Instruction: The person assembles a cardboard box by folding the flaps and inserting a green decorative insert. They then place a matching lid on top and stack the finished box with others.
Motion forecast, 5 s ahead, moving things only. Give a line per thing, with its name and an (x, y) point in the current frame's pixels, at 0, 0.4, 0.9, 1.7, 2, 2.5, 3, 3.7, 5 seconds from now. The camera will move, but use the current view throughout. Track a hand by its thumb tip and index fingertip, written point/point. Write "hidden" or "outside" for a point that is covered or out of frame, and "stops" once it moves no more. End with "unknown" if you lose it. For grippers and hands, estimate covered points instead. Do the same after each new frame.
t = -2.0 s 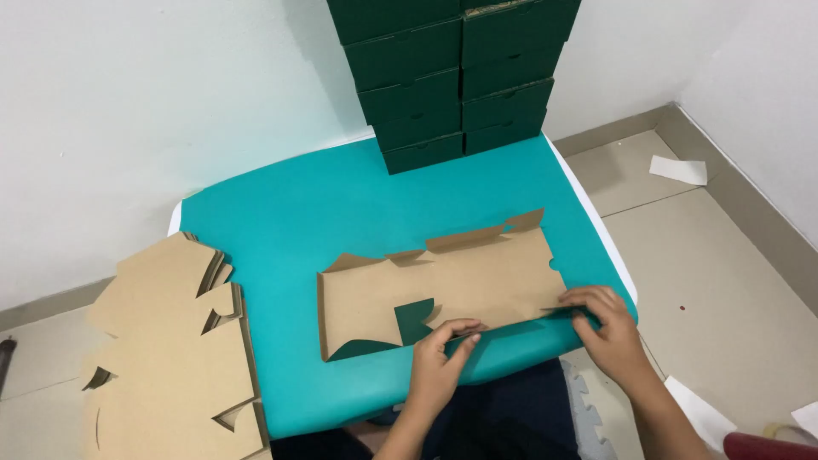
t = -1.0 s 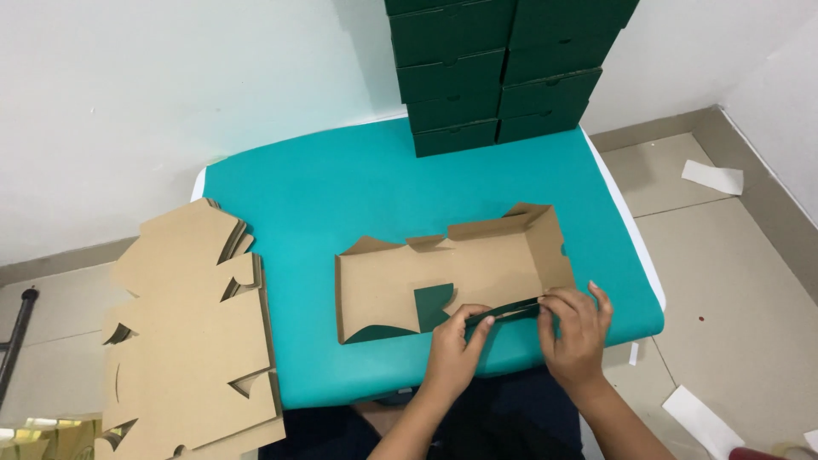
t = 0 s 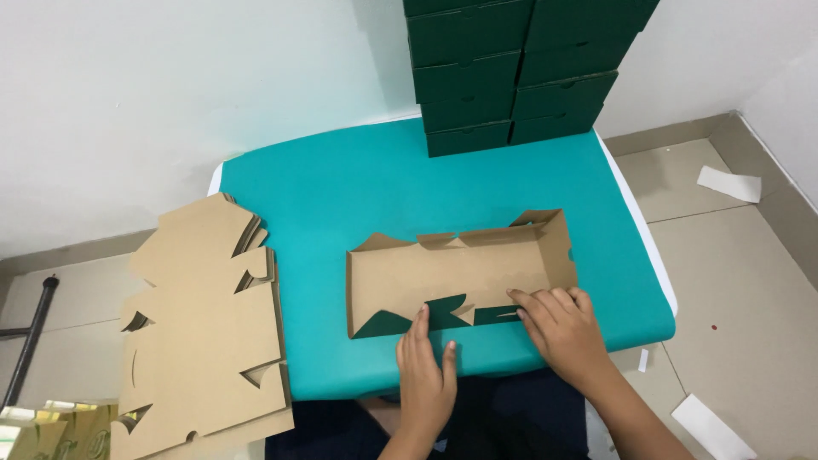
green cardboard box with hinged lid: (461, 272) (460, 273) (434, 272) (433, 253) (432, 253) (427, 253) (434, 239) (466, 248) (472, 252)
left hand: (451, 342)/(427, 308) (440, 331)/(437, 315) (421, 325)/(425, 314) (448, 314)/(458, 304) (458, 314)/(463, 312) (453, 341)/(423, 293) (435, 325)/(438, 307) (438, 324)/(444, 308) (466, 348)/(436, 299)
right hand: (520, 310)/(510, 292) (521, 304)/(511, 288) (492, 311)/(488, 299) (463, 316)/(460, 301) (520, 269)/(540, 224) (504, 313)/(491, 310) (460, 300)/(454, 287) (478, 303)/(464, 295) (469, 322)/(463, 309)

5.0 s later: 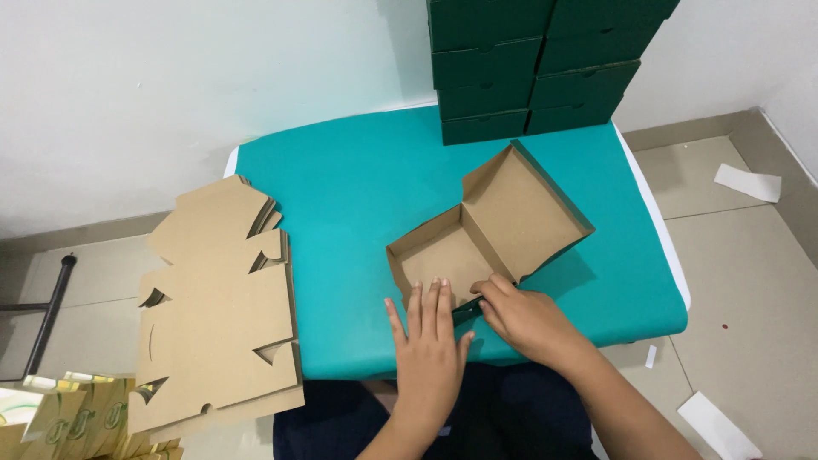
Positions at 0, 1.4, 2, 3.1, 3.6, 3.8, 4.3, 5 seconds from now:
green cardboard box with hinged lid: (483, 239) (485, 234) (477, 236) (462, 192) stops
left hand: (475, 333)/(447, 283) (477, 308)/(469, 307) (404, 272)/(395, 251) (414, 183)/(399, 154) (417, 184)/(402, 152) (417, 184)/(402, 152) (419, 184)/(403, 151) (412, 183)/(406, 155)
right hand: (478, 308)/(472, 295) (481, 311)/(479, 305) (509, 285)/(513, 288) (495, 173)/(488, 135) (506, 178)/(488, 136) (508, 180)/(489, 138) (509, 186)/(485, 149) (510, 187)/(486, 150)

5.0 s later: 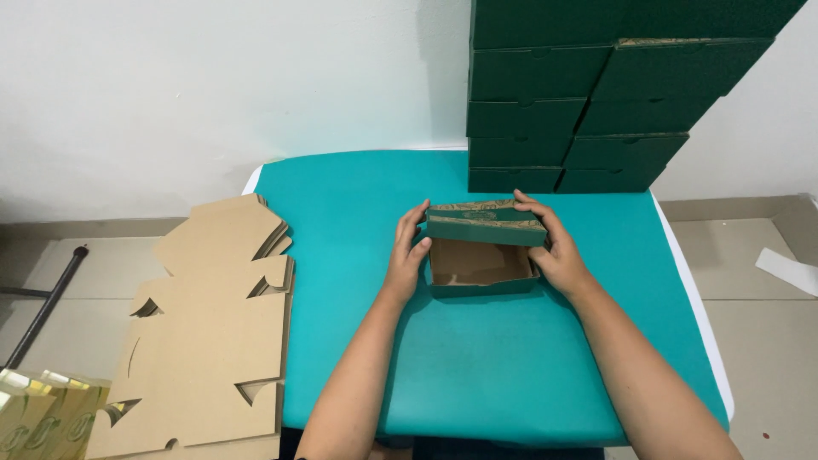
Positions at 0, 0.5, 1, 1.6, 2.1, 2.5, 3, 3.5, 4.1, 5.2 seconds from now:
green cardboard box with hinged lid: (484, 248) (484, 247) (484, 247) (483, 246) (483, 244) (487, 241) (478, 231) (477, 233) (477, 233) (425, 153)
left hand: (430, 233)/(427, 201) (422, 238)/(428, 205) (424, 248)/(427, 210) (419, 248)/(426, 211) (423, 252)/(429, 211) (463, 293)/(436, 206) (450, 263)/(441, 215) (460, 281)/(458, 229) (457, 271)/(454, 224) (388, 184)/(393, 158)
right hand: (535, 251)/(514, 209) (532, 253)/(513, 212) (531, 253)/(513, 211) (530, 254)/(512, 212) (530, 253)/(513, 212) (518, 258)/(509, 204) (505, 259)/(500, 217) (518, 235)/(516, 194) (502, 264)/(515, 197) (464, 195)/(457, 161)

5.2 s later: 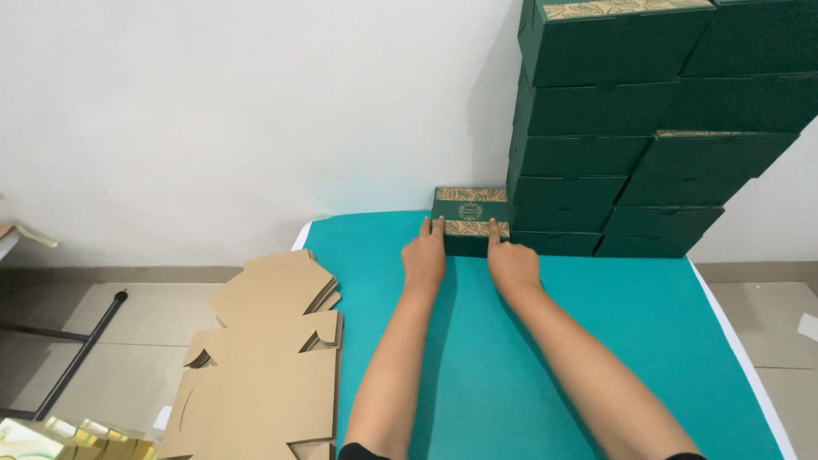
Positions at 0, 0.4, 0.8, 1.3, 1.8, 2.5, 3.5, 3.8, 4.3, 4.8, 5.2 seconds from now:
flat die-cut cardboard box blank: (262, 364) (262, 364) (287, 354) (265, 386) (278, 383) (518, 384) (523, 381) (521, 385) (530, 410) (531, 397) (536, 400)
left hand: (433, 244)/(437, 221) (409, 289)/(418, 253) (223, 439)/(227, 383) outside/(179, 459) outside outside outside outside outside outside outside
right hand: (504, 256)/(497, 225) (497, 278)/(481, 245) (343, 441)/(333, 406) outside outside outside/(603, 443) outside outside outside (561, 402)/(557, 379) outside

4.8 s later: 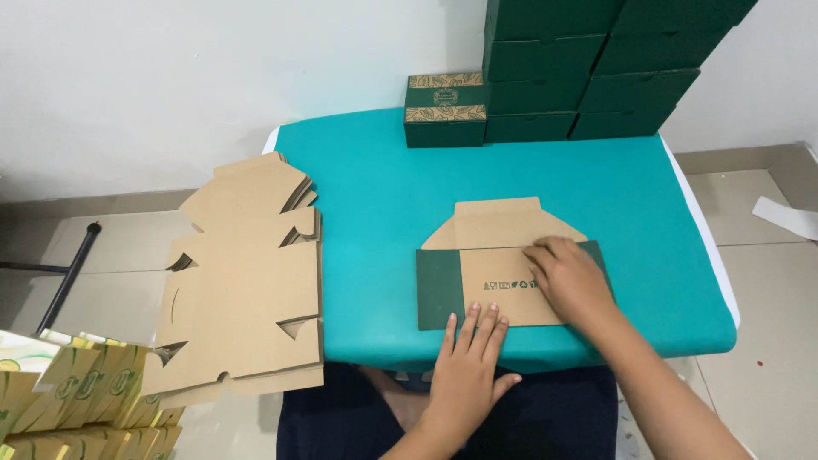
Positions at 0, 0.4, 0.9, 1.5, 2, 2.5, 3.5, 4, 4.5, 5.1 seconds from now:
flat die-cut cardboard box blank: (504, 268) (510, 269) (507, 271) (511, 265) (509, 254) (505, 253) (502, 245) (498, 244) (501, 242) (567, 216)
left hand: (521, 380)/(506, 317) (513, 374)/(503, 320) (459, 352)/(435, 303) (508, 352)/(501, 313) (485, 304)/(476, 271) (485, 306)/(474, 271) (485, 303)/(474, 267) (488, 338)/(467, 292) (491, 348)/(472, 296) (455, 324)/(449, 290)
right hand: (530, 264)/(527, 246) (517, 343)/(513, 326) (541, 330)/(525, 295) (535, 297)/(536, 289) (594, 292)/(619, 289) (555, 293)/(547, 277) (489, 315)/(478, 290) (540, 324)/(527, 300) (587, 208)/(591, 204) (579, 279)/(536, 251)

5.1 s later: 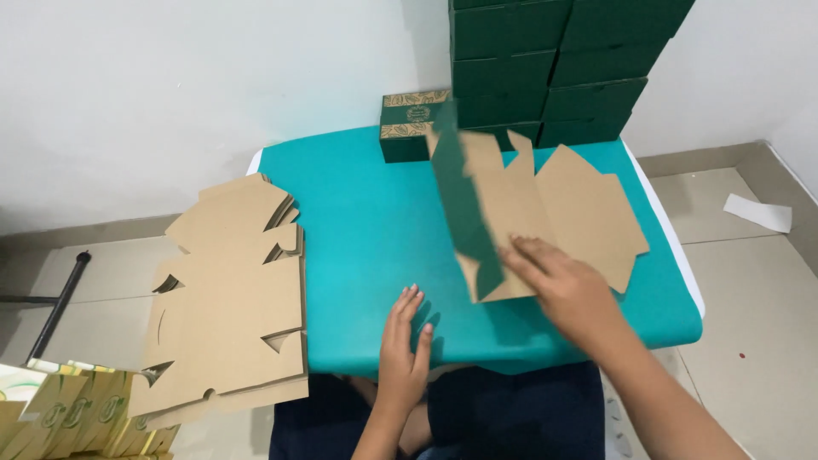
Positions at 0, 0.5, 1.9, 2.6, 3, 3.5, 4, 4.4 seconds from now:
flat die-cut cardboard box blank: (530, 217) (503, 248) (504, 248) (506, 240) (507, 240) (507, 240) (508, 243) (500, 250)
left hand: (430, 326)/(424, 293) (400, 317)/(405, 295) (429, 337)/(425, 293) (460, 335)/(439, 290) (462, 337)/(437, 292) (461, 336)/(436, 291) (454, 346)/(420, 298) (508, 357)/(481, 292)
right hand: (547, 277)/(504, 251) (444, 342)/(442, 291) (441, 354)/(426, 317) (459, 323)/(445, 291) (511, 308)/(506, 286) (505, 326)/(510, 286) (532, 324)/(528, 291) (517, 284)/(531, 248)

